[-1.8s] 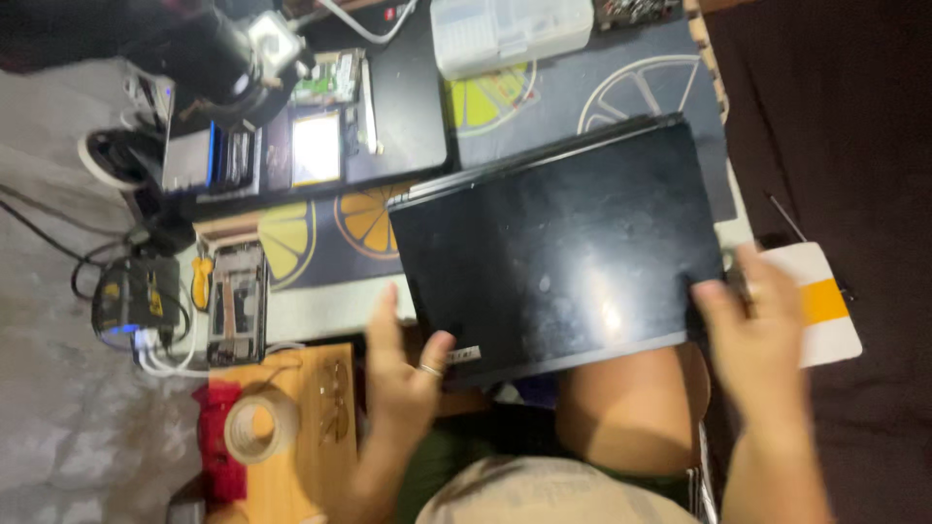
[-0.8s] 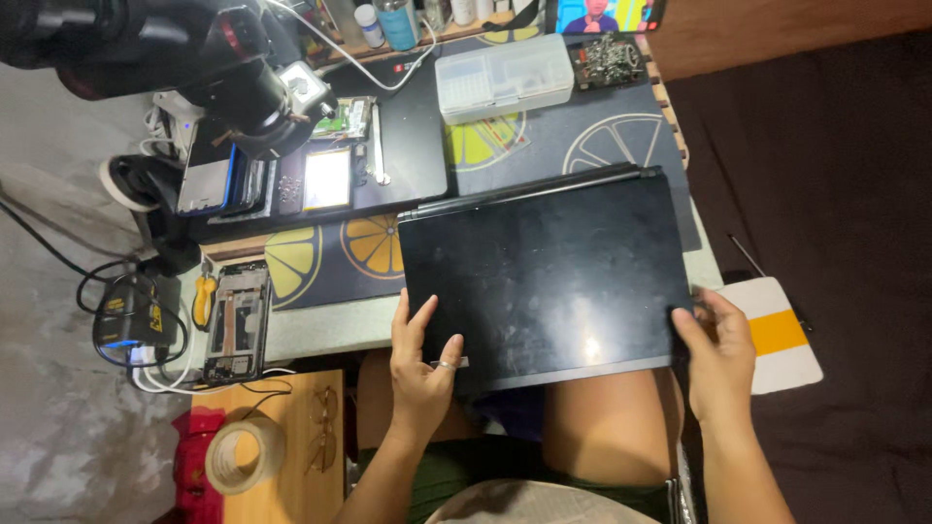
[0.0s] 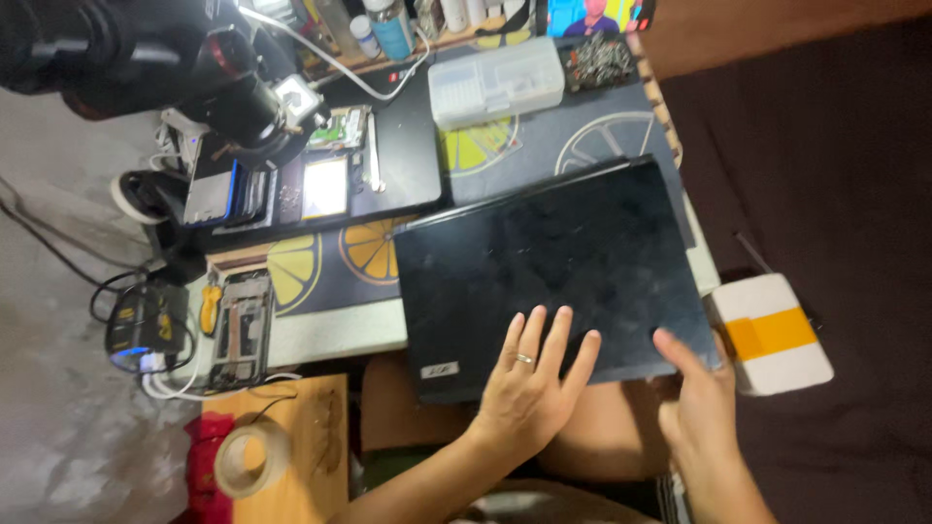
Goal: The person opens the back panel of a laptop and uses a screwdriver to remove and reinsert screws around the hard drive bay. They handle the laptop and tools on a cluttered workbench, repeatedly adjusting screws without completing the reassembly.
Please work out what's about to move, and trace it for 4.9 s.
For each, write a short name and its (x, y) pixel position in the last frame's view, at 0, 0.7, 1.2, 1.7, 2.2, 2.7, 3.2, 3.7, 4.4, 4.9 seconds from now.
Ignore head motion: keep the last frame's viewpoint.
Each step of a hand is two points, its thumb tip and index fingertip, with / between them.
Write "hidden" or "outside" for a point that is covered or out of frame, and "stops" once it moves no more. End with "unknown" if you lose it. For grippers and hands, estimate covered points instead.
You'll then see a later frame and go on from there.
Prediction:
black Acer laptop: (550, 281) (566, 327) (666, 337) (587, 166) (544, 296) (549, 283) (535, 273) (538, 268) (555, 272) (552, 270)
long black laptop battery: hidden hidden hidden hidden (533, 207) (543, 195) (526, 190) (527, 185) (528, 195) (532, 193)
clear plastic tool box with hinged lid: (495, 83) (495, 83) (495, 83) (495, 83) (495, 83) (495, 83) (495, 83) (495, 83) (521, 83) (517, 97)
left hand: (571, 369)/(590, 330) (588, 406)/(606, 362) (633, 473)/(642, 410) (534, 307)/(506, 261) (554, 401)/(562, 412) (556, 384)/(569, 392) (553, 385)/(551, 410) (536, 414)/(548, 404) (491, 135)/(505, 59) (475, 54)/(464, 32)
right hand: (661, 337)/(677, 323) (670, 288)/(618, 248) (654, 213)/(643, 176) (646, 149)/(680, 76) (500, 257)/(496, 202) (509, 245)/(511, 190) (498, 240)/(496, 184) (497, 234)/(494, 185) (493, 165)/(521, 126) (491, 162)/(519, 131)

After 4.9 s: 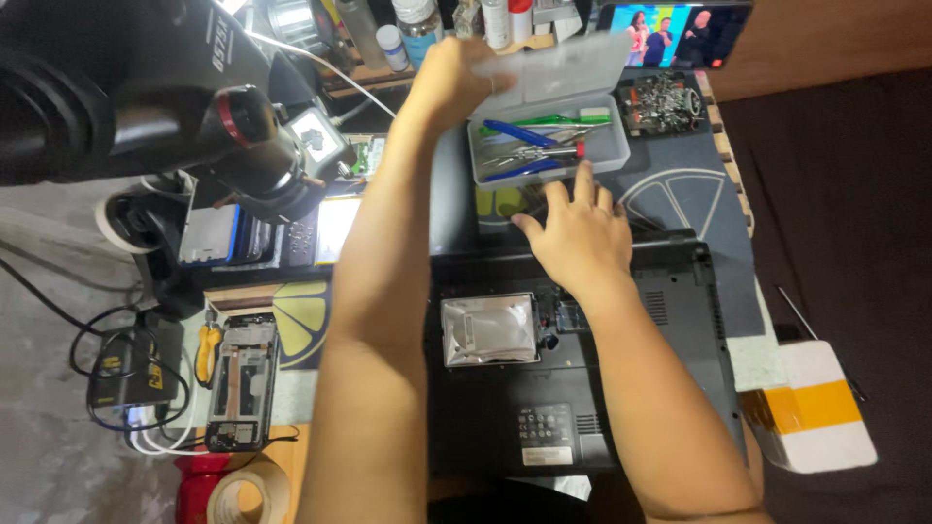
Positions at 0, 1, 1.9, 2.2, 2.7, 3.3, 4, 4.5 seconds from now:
red-capped precision screwdriver: (550, 151) (560, 160) (363, 331) (369, 335) (401, 338) (400, 281) (412, 267) (425, 271)
left hand: (505, 86)/(493, 58) (533, 161)/(538, 152) (369, 332)/(398, 327) (393, 331)/(402, 340) (424, 333)/(427, 344) (427, 274)/(417, 266) (456, 282)/(425, 259) (450, 288)/(424, 259)
right hand: (517, 221)/(551, 184) (523, 213)/(553, 186) (517, 274)/(529, 245) (514, 275)/(530, 248) (646, 204)/(648, 194) (648, 270)/(656, 240) (653, 267)/(664, 238) (653, 265)/(665, 237)

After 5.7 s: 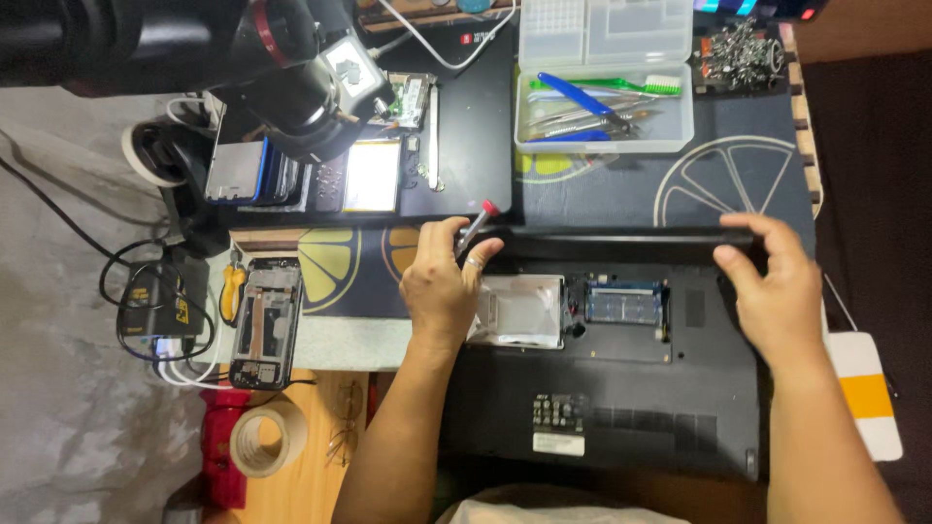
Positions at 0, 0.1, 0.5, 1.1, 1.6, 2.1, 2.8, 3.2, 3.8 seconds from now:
long black laptop battery: (612, 243) (609, 250) (611, 255) (612, 250) (616, 240) (631, 228) (494, 202) (459, 160) (475, 109)
red-capped precision screwdriver: (472, 233) (471, 240) (475, 237) (468, 231) (477, 233) (470, 250) (394, 312) (413, 270) (472, 201)
left hand: (496, 242)/(463, 224) (497, 243)/(464, 222) (499, 244)/(465, 227) (498, 240)/(467, 227) (496, 237)/(461, 220) (498, 245)/(463, 224) (448, 293)/(447, 261) (433, 244)/(411, 219) (468, 182)/(444, 152)
right hand: (714, 250)/(726, 222) (713, 255)/(725, 226) (713, 261)/(728, 235) (714, 251)/(728, 227) (718, 236)/(734, 210) (767, 220)/(786, 194) (612, 229)/(606, 189) (552, 287)/(549, 261) (558, 284)/(557, 270)

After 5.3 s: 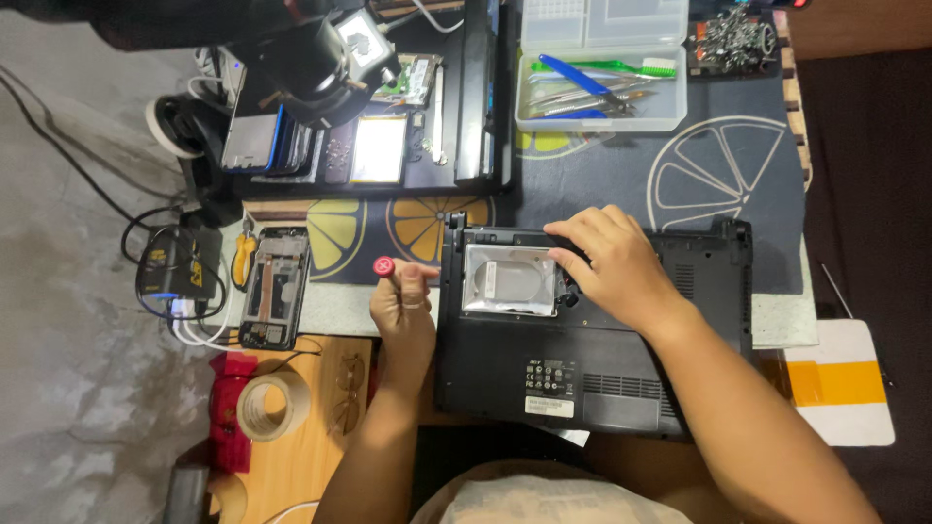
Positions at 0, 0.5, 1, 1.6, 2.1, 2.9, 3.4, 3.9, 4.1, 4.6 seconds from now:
black Acer laptop: (594, 329) (602, 341) (598, 346) (627, 343) (641, 337) stops
red-capped precision screwdriver: (393, 284) (422, 304) (392, 309) (450, 268) (453, 263) (469, 230) (492, 225) hidden hidden hidden
left hand: (416, 266)/(435, 275) (439, 280)/(447, 286) (378, 296)/(422, 283) (454, 260)/(438, 247) (473, 254)/(434, 235) (482, 227)/(450, 196) (488, 229)/(497, 191) (492, 229)/(503, 188) (494, 223)/(495, 179) (497, 223)/(501, 182)
right hand: (554, 257)/(553, 233) (562, 265)/(560, 243) (568, 264)/(563, 243) (587, 266)/(589, 246) (499, 266)/(515, 221) (502, 270)/(511, 226) (501, 270)/(514, 224) (501, 269)/(516, 223) (502, 269)/(511, 220) (503, 268)/(508, 218)

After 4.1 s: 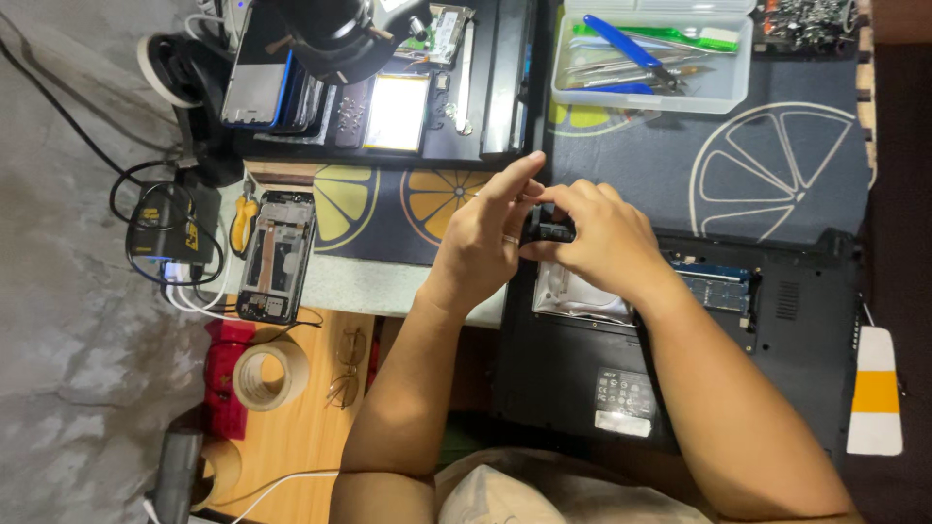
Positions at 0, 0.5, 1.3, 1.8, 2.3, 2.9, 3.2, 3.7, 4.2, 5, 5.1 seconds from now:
left hand: (526, 206)/(536, 156) (529, 206)/(542, 161) (500, 282)/(481, 250) (511, 289)/(519, 263) (510, 287)/(532, 258) (505, 291)/(530, 258) (523, 296)/(551, 272) (519, 288)/(536, 270) (512, 288)/(522, 271) (518, 288)/(539, 250) (515, 292)/(539, 252)
right hand: (527, 256)/(541, 200) (528, 255)/(538, 198) (532, 246)/(531, 203) (532, 245)/(529, 204) (533, 245)/(530, 204) (535, 245)/(532, 203) (532, 245)/(531, 202) (531, 245)/(532, 202) (528, 245)/(529, 202) (521, 306)/(524, 268) (516, 301)/(524, 270)

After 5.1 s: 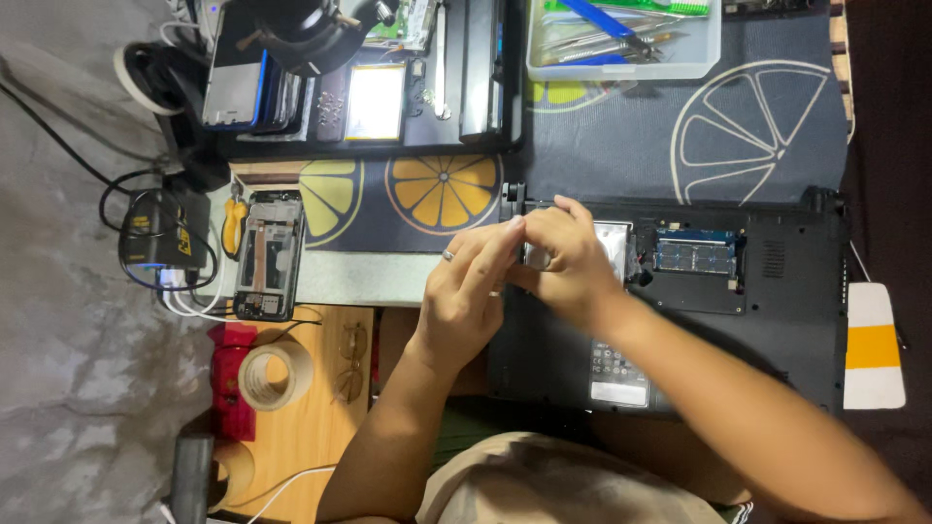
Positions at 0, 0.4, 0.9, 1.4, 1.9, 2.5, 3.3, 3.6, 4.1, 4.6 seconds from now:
left hand: (497, 261)/(515, 217) (499, 263)/(517, 227) (497, 257)/(501, 227) (490, 266)/(491, 250) (488, 268)/(498, 250) (506, 253)/(504, 234) (501, 254)/(499, 231) (507, 257)/(501, 236) (484, 253)/(472, 234) (504, 260)/(494, 247)
right hand: (501, 272)/(507, 239) (498, 263)/(511, 248) (500, 266)/(507, 240) (495, 270)/(498, 247) (493, 270)/(502, 246) (501, 260)/(500, 239) (505, 261)/(498, 237) (510, 261)/(499, 239) (513, 257)/(495, 232) (508, 268)/(500, 239)

